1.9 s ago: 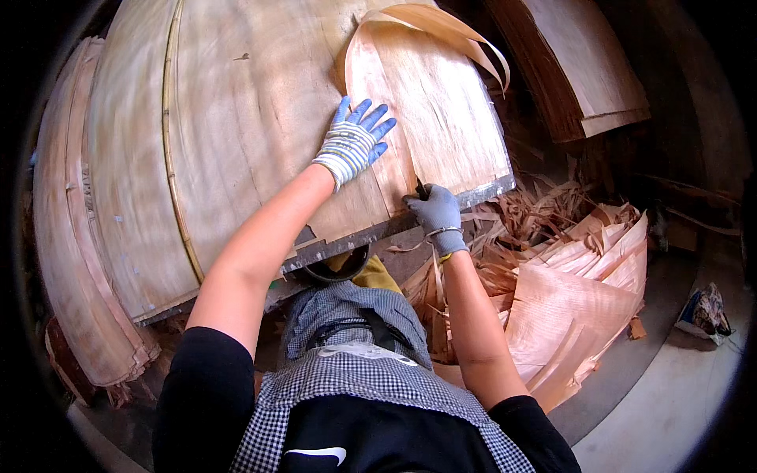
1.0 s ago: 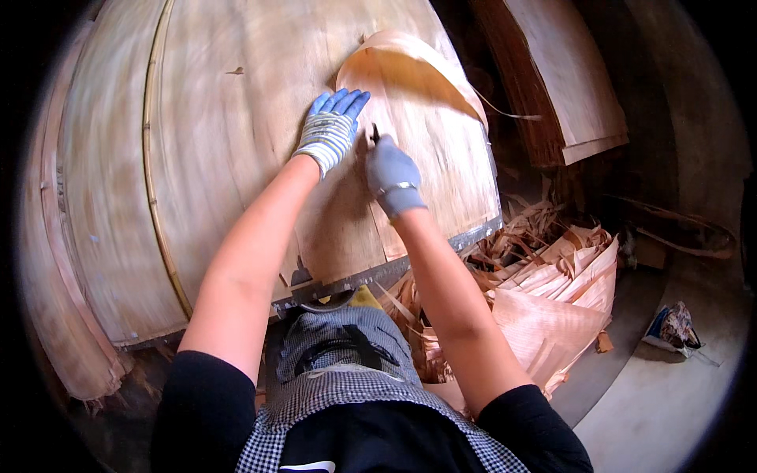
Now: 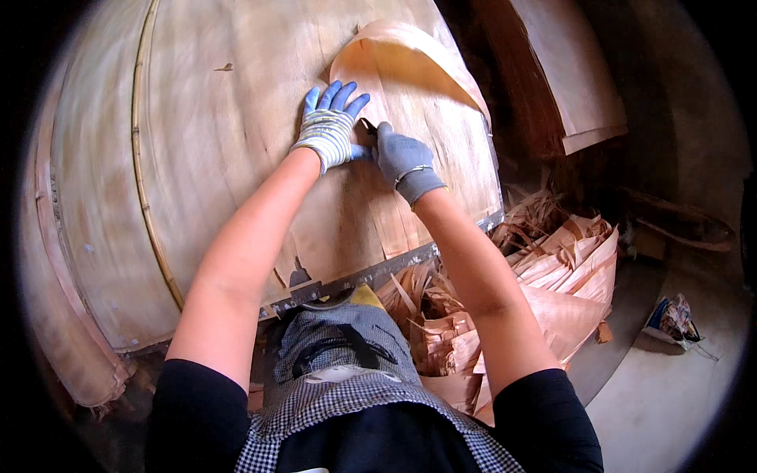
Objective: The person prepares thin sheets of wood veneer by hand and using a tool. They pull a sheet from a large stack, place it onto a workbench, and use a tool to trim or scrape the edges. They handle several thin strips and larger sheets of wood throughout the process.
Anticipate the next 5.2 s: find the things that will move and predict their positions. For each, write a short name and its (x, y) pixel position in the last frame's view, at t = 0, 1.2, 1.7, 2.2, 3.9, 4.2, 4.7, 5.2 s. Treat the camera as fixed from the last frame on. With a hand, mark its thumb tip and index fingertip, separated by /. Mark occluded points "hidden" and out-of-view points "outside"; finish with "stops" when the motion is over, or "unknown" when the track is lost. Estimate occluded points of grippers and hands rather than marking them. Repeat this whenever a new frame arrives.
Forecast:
black utility knife: (368, 127) (379, 209) (568, 173) (391, 310) (358, 275) (366, 330) (351, 342) (325, 303)
long curled veneer strip: (378, 53) outside (543, 120) (343, 251) (267, 183) (266, 176) (264, 166) (269, 161)
left hand: (364, 153)/(363, 98) outside (476, 42)/(620, 45) (243, 150)/(298, 136) (298, 265)/(309, 243) unknown
right hand: (382, 142)/(388, 140) (390, 223)/(388, 211) (541, 189)/(543, 172) (372, 324)/(376, 309) (356, 284)/(363, 273) (366, 333)/(363, 324) (344, 343)/(342, 332) (331, 307)/(335, 301)

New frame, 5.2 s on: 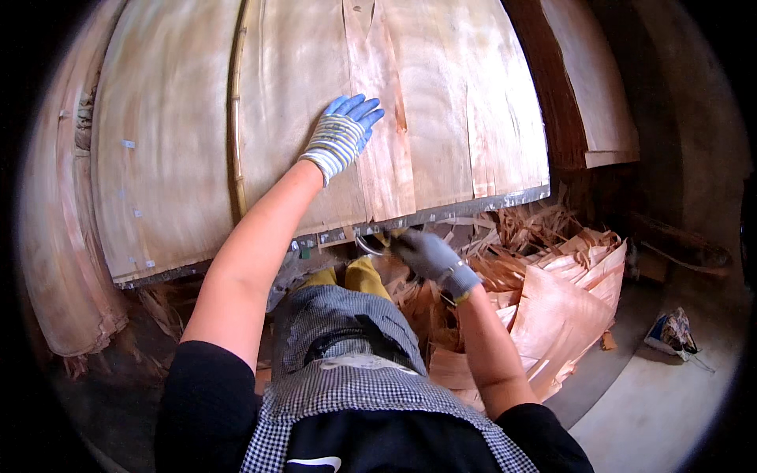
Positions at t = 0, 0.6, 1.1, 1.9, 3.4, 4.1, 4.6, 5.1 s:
black utility knife: (396, 242) (388, 157) (376, 198) (408, 231) (382, 181) (392, 180) stops
white tape strip: hidden hidden hidden hidden hidden (317, 326) (343, 307) (425, 275)
left hand: (366, 130)/(380, 112) (367, 127)/(377, 107) (374, 133)/(379, 107) (377, 156)/(376, 105) (261, 320)/(247, 312) (337, 340)/(336, 333) (336, 298)/(338, 287) (383, 239)/(384, 217)
right hand: (403, 245)/(404, 242) (386, 167)/(393, 168) (383, 223)/(387, 214) (412, 240)/(418, 233) (416, 201)/(407, 188) (318, 330)/(318, 330) (352, 310)/(352, 305) (401, 208)/(402, 202)

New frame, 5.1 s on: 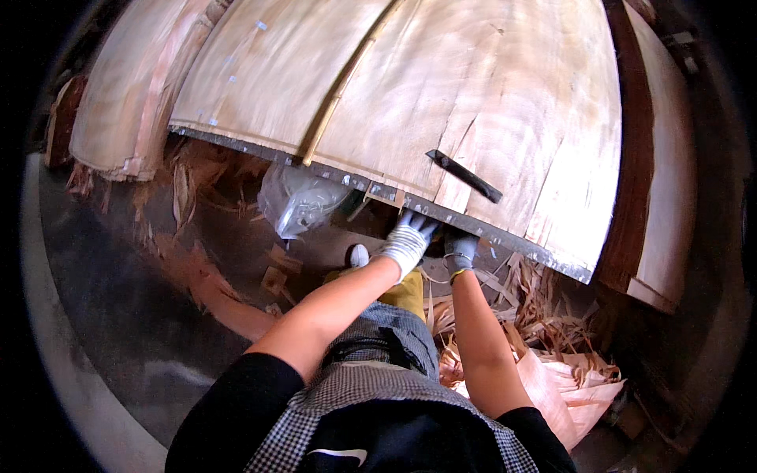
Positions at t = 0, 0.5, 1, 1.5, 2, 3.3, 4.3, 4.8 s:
black utility knife: (464, 175) (464, 175) (464, 175) (464, 175) (464, 175) (464, 175) (464, 175) (501, 234)
white tape strip: (438, 296) (495, 306) (486, 309) (572, 176) (568, 164) (466, 183) (543, 227) (533, 215)
left hand: (420, 239)/(432, 222) (444, 283)/(453, 252) (464, 311)/(463, 304) (528, 169)/(530, 144) (552, 174)/(555, 162) (434, 211)/(430, 185) (500, 227)/(508, 203) (465, 206)/(471, 205)
right hand: (451, 222)/(454, 220) (497, 311)/(501, 312) (512, 295)/(503, 290) (565, 177)/(562, 186) (560, 170)/(560, 173) (469, 183)/(474, 183) (563, 245)/(569, 247) (525, 231)/(521, 227)

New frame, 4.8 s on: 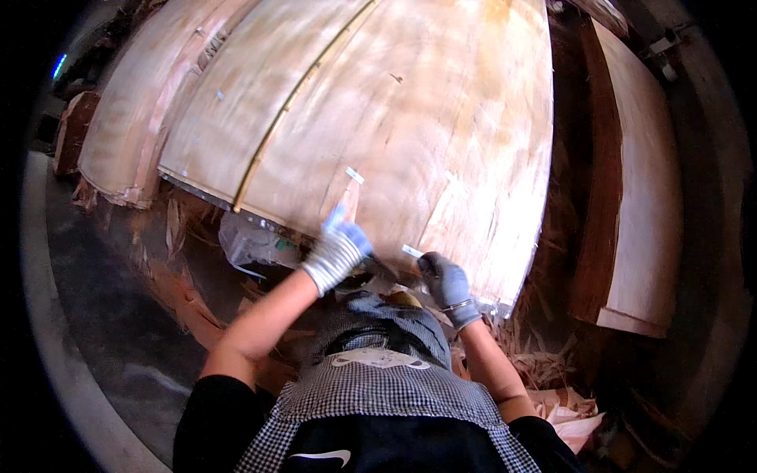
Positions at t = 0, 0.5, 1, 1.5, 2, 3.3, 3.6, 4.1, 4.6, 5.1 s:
black utility knife: (381, 268) (390, 240) (307, 231) hidden hidden (282, 330) (429, 368) (602, 375) (658, 378) (692, 351)
long bamboo stick: (296, 92) (296, 92) (377, 72) (231, 166) (174, 209) (358, 234) (469, 273) (594, 352) hidden hidden
large veneer sheet: (367, 101) (367, 101) (367, 101) (331, 62) (355, 66) (398, 55) (465, 73) (574, 134) (630, 183) (653, 205)
white tape strip: (412, 251) (427, 265) (427, 265) (427, 265) (427, 265) hidden hidden hidden hidden hidden
left hand: (355, 243)/(361, 242) (256, 203)/(247, 182) (263, 264)/(269, 257) (169, 151)/(165, 138) (178, 156)/(182, 160) (237, 167)/(239, 170) (318, 177)/(316, 181) (514, 267)/(507, 266) (597, 304)/(587, 306) (570, 286)/(566, 290)
right hand: (419, 267)/(421, 262) (383, 249)/(374, 252) (297, 228)/(310, 217) (269, 330)/(279, 324) (277, 357)/(283, 346) (307, 286)/(302, 292) (447, 331)/(439, 335) (598, 365)/(595, 363) (652, 369)/(651, 369) (687, 346)/(685, 347)

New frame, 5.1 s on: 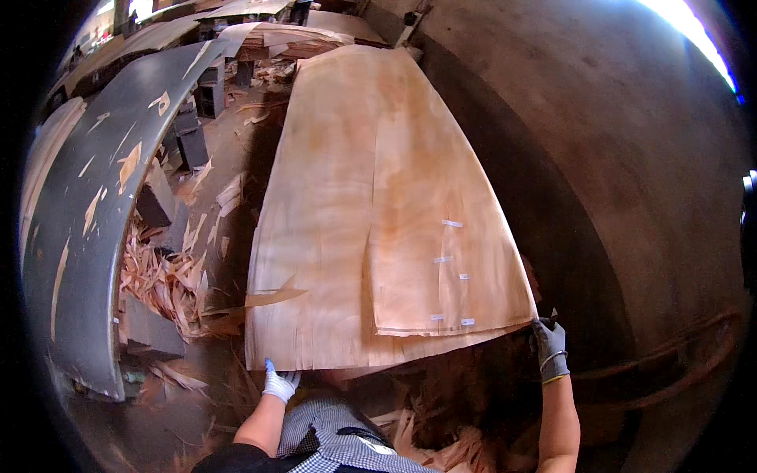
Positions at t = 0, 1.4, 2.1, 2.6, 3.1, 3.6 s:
large veneer sheet: (373, 201) (394, 213) (391, 219) (389, 252) (397, 266) (402, 271)
left hand: (266, 360)/(284, 363) (330, 356)/(325, 360) (319, 363)/(316, 363) (323, 360)/(321, 366) (330, 357)/(327, 361) (326, 361)/(327, 364)
right hand: (536, 320)/(536, 323) (498, 317)/(499, 320) (504, 310)/(506, 312) (502, 312)/(501, 311) (506, 316)/(506, 314) (501, 322)/(504, 314)

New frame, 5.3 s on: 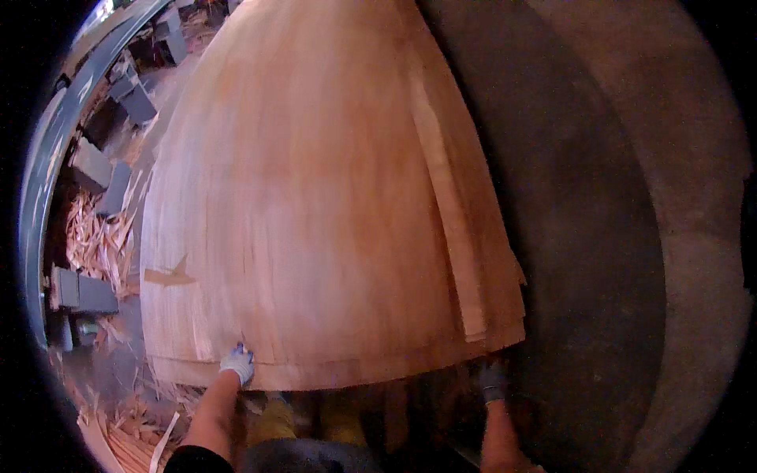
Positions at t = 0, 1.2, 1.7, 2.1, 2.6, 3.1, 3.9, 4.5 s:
long bamboo stick: hidden (390, 222) (360, 191) (333, 207) (255, 210) (154, 133) hidden hidden
large veneer sheet: (319, 177) (150, 206) stops
small jagged veneer scrap: (169, 276) (164, 273) (150, 386) hidden hidden hidden hidden hidden
left hand: (250, 363)/(249, 356) (206, 293)/(205, 287) (175, 387)/(173, 381) (180, 376)/(181, 373) (193, 348)/(186, 336) (199, 452)/(199, 446) (122, 434)/(123, 431) (126, 444)/(124, 442)
right hand: (481, 365)/(492, 360) (375, 434)/(378, 438) (359, 433)/(365, 439) (359, 438)/(366, 440) (341, 446)/(353, 439) (269, 360)/(278, 367) (81, 306)/(86, 311) (46, 286)/(48, 290)

